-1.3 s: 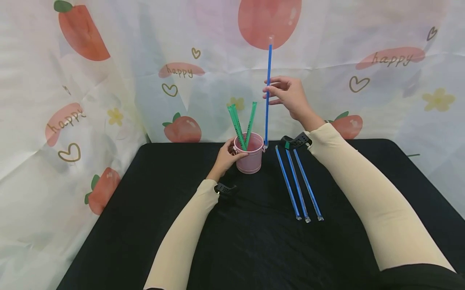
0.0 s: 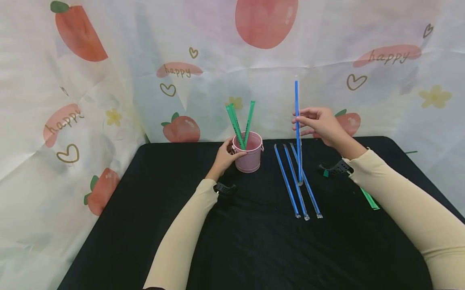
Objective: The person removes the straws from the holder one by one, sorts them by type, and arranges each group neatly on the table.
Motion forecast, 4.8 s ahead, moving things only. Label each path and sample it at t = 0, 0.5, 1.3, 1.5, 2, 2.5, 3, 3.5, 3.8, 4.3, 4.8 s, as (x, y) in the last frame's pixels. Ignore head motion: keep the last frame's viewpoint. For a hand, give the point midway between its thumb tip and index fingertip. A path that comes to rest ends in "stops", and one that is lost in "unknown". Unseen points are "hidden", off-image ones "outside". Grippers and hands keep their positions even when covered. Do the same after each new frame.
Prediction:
blue wrapped straw: (298, 131) (312, 150) (318, 168) (317, 170) (317, 172) (318, 174) (317, 175) stops
right hand: (301, 116) (312, 132) (318, 152) (318, 154) (317, 155) (317, 157) (317, 158) (315, 160) stops

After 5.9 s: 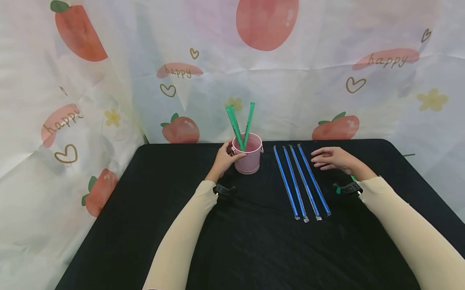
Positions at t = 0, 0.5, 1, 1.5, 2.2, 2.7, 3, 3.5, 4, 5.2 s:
right hand: (321, 157) (316, 142) (294, 129) (270, 127) (253, 131) (248, 135) (247, 135) (245, 136) (242, 142) (246, 133)

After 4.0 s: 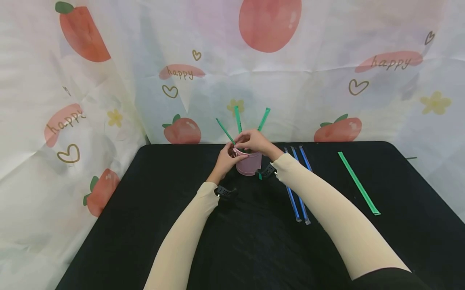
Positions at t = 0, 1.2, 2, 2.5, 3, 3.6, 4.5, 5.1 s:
green wrapped straw: (233, 142) (237, 132) (240, 122) (245, 115) (253, 105) (281, 115) (327, 126) (351, 143)
right hand: (244, 144) (247, 134) (250, 123) (253, 112) (261, 104) (288, 113) (334, 123) (358, 136)

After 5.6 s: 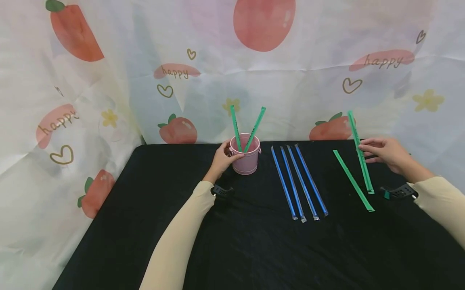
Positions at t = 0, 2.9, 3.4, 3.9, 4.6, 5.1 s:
green wrapped straw: (361, 153) hidden hidden (365, 179) stops

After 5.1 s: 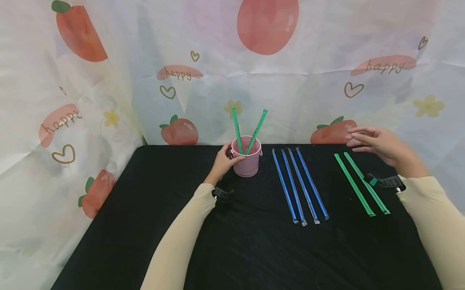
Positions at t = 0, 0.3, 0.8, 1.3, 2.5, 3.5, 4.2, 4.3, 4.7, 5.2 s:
right hand: (357, 135) (343, 129) (320, 126) (300, 124) (262, 130) (248, 126) (241, 132) (240, 134) stops

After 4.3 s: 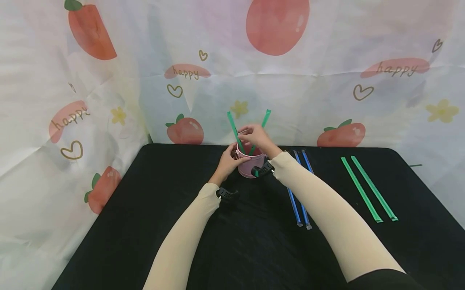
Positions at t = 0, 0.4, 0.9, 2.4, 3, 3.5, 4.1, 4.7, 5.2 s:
green wrapped straw: (237, 138) (236, 139) (236, 138) (253, 115) (265, 111) (279, 122) (302, 131) (328, 146) (344, 159)
right hand: (246, 134) (244, 138) (244, 137) (258, 108) (271, 103) (284, 111) (308, 120) (334, 133) (348, 145)

